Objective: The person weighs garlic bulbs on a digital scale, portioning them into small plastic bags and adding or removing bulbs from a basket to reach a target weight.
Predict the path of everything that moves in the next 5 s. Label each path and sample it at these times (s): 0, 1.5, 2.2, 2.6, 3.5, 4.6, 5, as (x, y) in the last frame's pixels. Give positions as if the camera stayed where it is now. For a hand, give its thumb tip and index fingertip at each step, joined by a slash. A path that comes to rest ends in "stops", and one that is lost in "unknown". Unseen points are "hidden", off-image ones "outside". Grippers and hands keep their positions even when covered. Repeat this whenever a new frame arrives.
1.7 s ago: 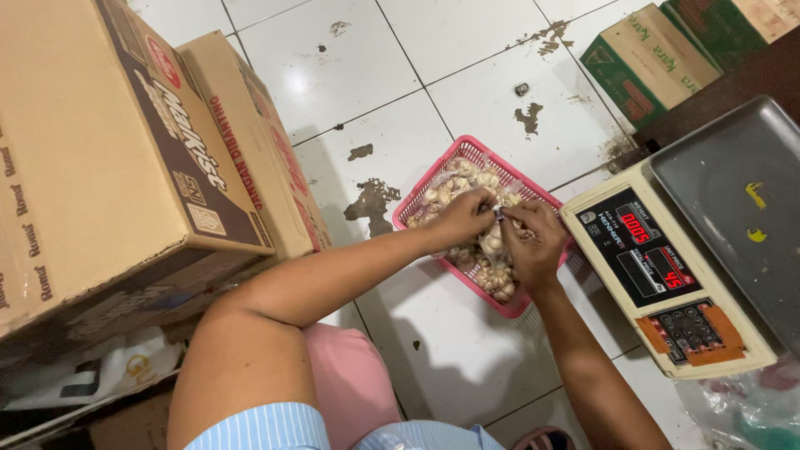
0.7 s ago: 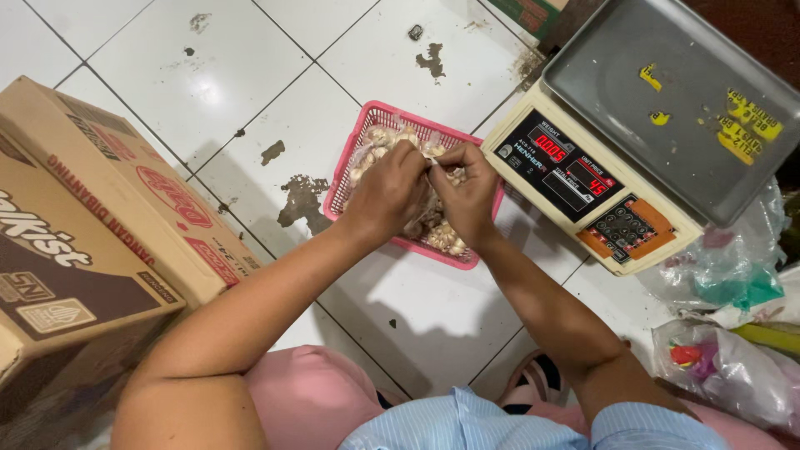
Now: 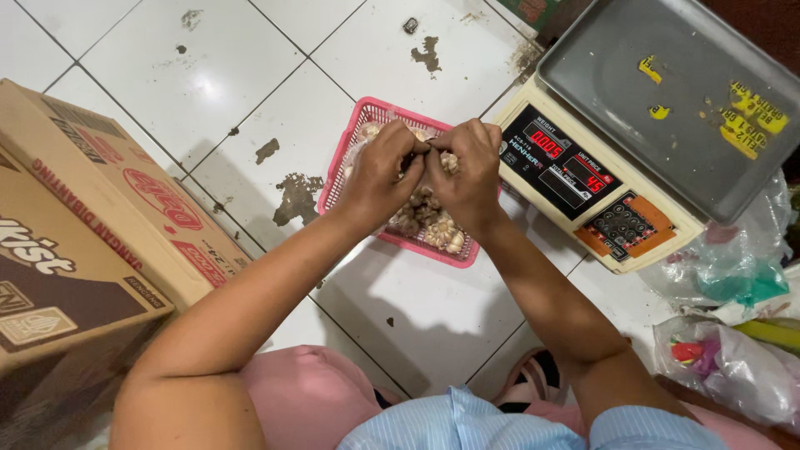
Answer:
knotted clear bag of garlic: (414, 205) (391, 211) (366, 211) stops
roll of clear plastic bags: hidden hidden (397, 186) (395, 193) (406, 204) stops
small clear plastic bag: hidden hidden hidden (406, 155) (399, 174) (396, 183) (393, 184)
left hand: (423, 158)/(418, 150) (411, 183)/(411, 177) (388, 200)/(380, 166) (383, 173)/(389, 170) (396, 149)/(391, 172) (384, 169)/(379, 176) (379, 166)/(379, 175)
right hand: (432, 147)/(436, 144) (410, 158)/(411, 157) (412, 184)/(414, 183) (426, 141)/(431, 143) (415, 181)/(412, 173) (416, 193)/(414, 180) (419, 188)/(413, 186)

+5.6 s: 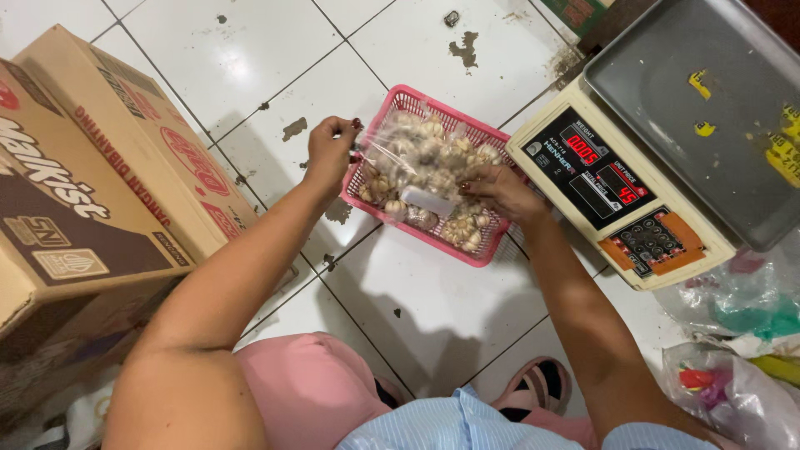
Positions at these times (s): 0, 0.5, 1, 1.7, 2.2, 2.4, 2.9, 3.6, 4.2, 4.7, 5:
small clear plastic bag: (390, 153) (418, 158) (426, 137) (376, 178) (393, 188) (393, 182) (395, 197) (406, 170) (576, 110) (725, 124) (724, 143)
cream garlic bulb: hidden hidden hidden hidden (400, 193) (397, 183) (405, 193) (409, 161) (569, 140) (746, 101) (730, 99)
pinkish garlic bulb: hidden hidden hidden hidden (427, 201) (417, 196) (412, 187) (406, 175) (552, 156) (713, 113) (702, 127)
small garlic bulb: hidden hidden hidden hidden hidden hidden hidden (472, 181) (607, 191) outside (794, 273)
left hand: (358, 122)/(357, 134) (436, 171)/(419, 159) (397, 138)/(406, 133) (361, 170)/(358, 166) (387, 178)/(388, 178) (384, 167)/(390, 169) (391, 180)/(397, 184) (390, 166)/(394, 171) (630, 38)/(625, 4) (646, 95)/(652, 79) (647, 129)/(656, 115)
right hand: (468, 189)/(464, 187) (432, 163)/(427, 165) (433, 154)/(437, 157) (424, 184)/(426, 165) (416, 195)/(404, 178) (402, 196)/(404, 174) (408, 194)/(403, 184) (468, 183)/(469, 164) (608, 89)/(597, 96) (770, 203)/(799, 158) (761, 268)/(751, 253)

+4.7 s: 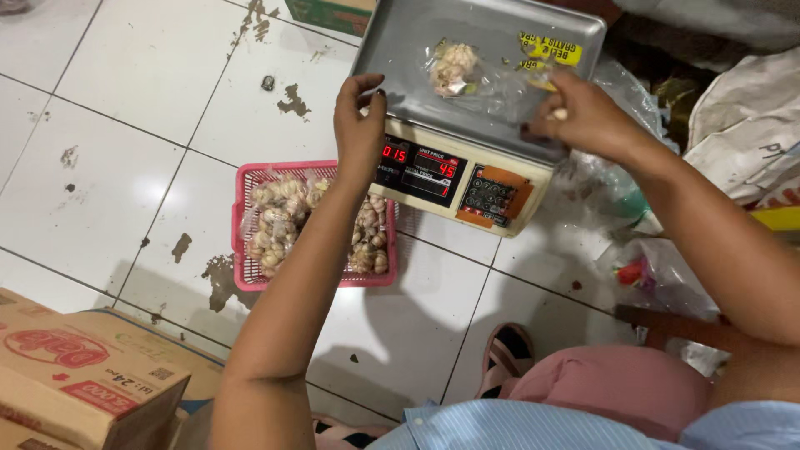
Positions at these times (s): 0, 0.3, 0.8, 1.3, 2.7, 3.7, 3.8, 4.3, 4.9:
small clear plastic bag: (472, 77) (482, 92) (482, 92) (482, 92) (463, 81) (470, 80) stops
small garlic bulb: (558, 114) (579, 175) (404, 208) (305, 240) (509, 108) (541, 162) (536, 156) hidden hidden
left hand: (382, 97)/(381, 81) (402, 122)/(403, 106) (414, 201)/(410, 188) (321, 243)/(310, 232) (498, 127)/(493, 123) (388, 196)/(385, 195) (375, 200)/(371, 198) (304, 222)/(300, 225) (308, 239)/(303, 214)
right hand: (534, 126)/(537, 76) (553, 185)/(546, 174) (422, 229)/(415, 193) (322, 251)/(302, 229) (515, 115)/(502, 96) (515, 168)/(517, 154) (504, 154)/(504, 140) (357, 237)/(348, 234) (313, 241)/(303, 214)

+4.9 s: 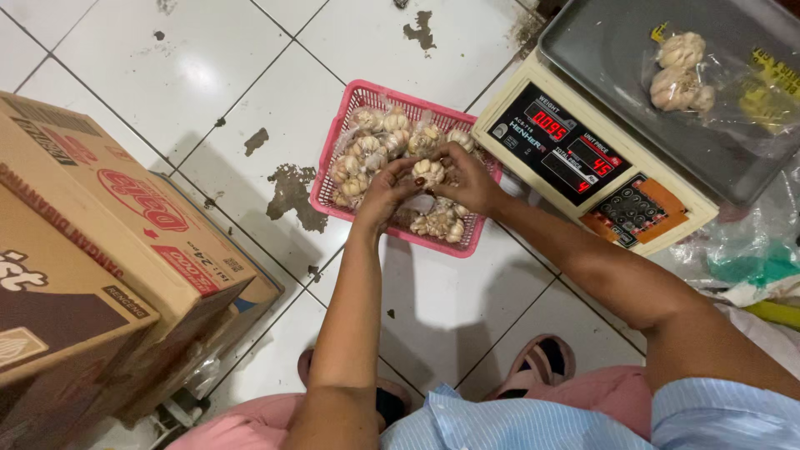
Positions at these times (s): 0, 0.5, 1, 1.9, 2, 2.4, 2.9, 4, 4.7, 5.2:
roll of clear plastic bags: (419, 202) (419, 202) (391, 188) (402, 180) stops
garlic bulb with loose cloves: hidden hidden hidden (450, 246) (507, 239) (655, 200) (655, 203) (641, 189) (564, 203) (540, 180)
left hand: (415, 188)/(419, 161) (390, 176)/(379, 158) (354, 182)/(352, 179) (437, 173)/(436, 165) (484, 183)/(490, 174) (651, 211)/(655, 178) (643, 210)/(657, 183) (620, 190)/(623, 184) (543, 191)/(562, 191) (522, 167)/(531, 162)
right hand: (429, 193)/(430, 162) (436, 190)/(427, 172) (449, 197)/(440, 196) (465, 232)/(453, 234) (523, 232)/(503, 230) (653, 219)/(672, 189) (645, 223)/(672, 200) (645, 200)/(646, 173) (573, 213)/(575, 187) (539, 188)/(539, 176)

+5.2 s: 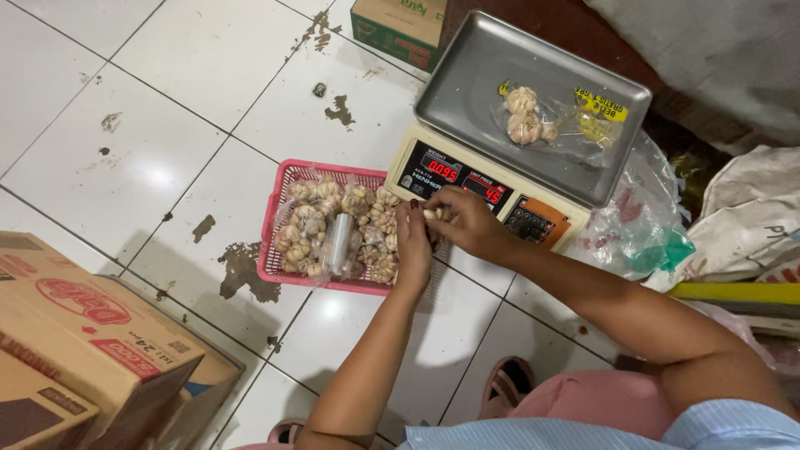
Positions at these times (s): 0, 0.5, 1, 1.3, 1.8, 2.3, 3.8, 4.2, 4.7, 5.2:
small clear plastic bag: (548, 121) (548, 121) (538, 121) (529, 120) (538, 118) (529, 118) (336, 239) (386, 219) (324, 226) (346, 246)
left hand: (415, 207)/(424, 201) (378, 235)/(363, 227) (436, 194)/(429, 181) (449, 198)/(446, 188) (427, 185)/(426, 179) (513, 157)/(511, 124) (320, 223)/(318, 218) (328, 241)/(333, 233) (305, 215)/(304, 197) (324, 244)/(323, 219)
right hand: (427, 222)/(426, 212) (523, 221)/(513, 220) (597, 139)/(593, 132) (581, 129)/(582, 121) (634, 106)/(619, 100) (564, 125)/(578, 95) (354, 212)/(350, 223) (341, 239)/(329, 230) (317, 224)/(321, 209) (341, 223)/(327, 211)

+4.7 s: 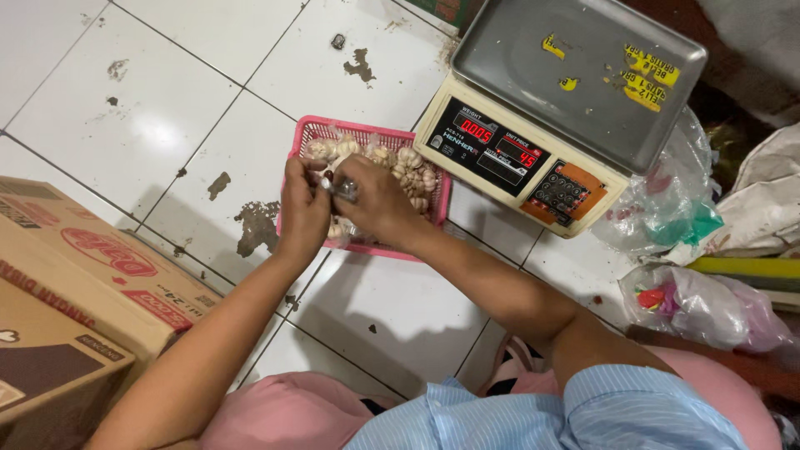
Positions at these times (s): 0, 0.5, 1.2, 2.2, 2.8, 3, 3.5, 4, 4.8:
small clear plastic bag: (338, 200) (352, 226) (336, 205) (359, 211) (335, 218) (331, 230) (308, 203) (311, 190) (297, 190)
left hand: (320, 187)/(320, 168) (340, 219)/(341, 193) (330, 186)/(327, 181) (345, 186)/(349, 167) (333, 185)/(319, 193) (332, 180)/(313, 185) (318, 165)/(306, 169) (318, 207)/(315, 204) (342, 203)/(341, 205)
right hand: (335, 198)/(339, 182) (356, 198)/(343, 185) (344, 191)/(336, 180) (358, 177)/(358, 169) (342, 197)/(339, 177) (344, 198)/(342, 189) (332, 220)/(351, 226) (358, 221)/(344, 209) (356, 223)/(347, 189)

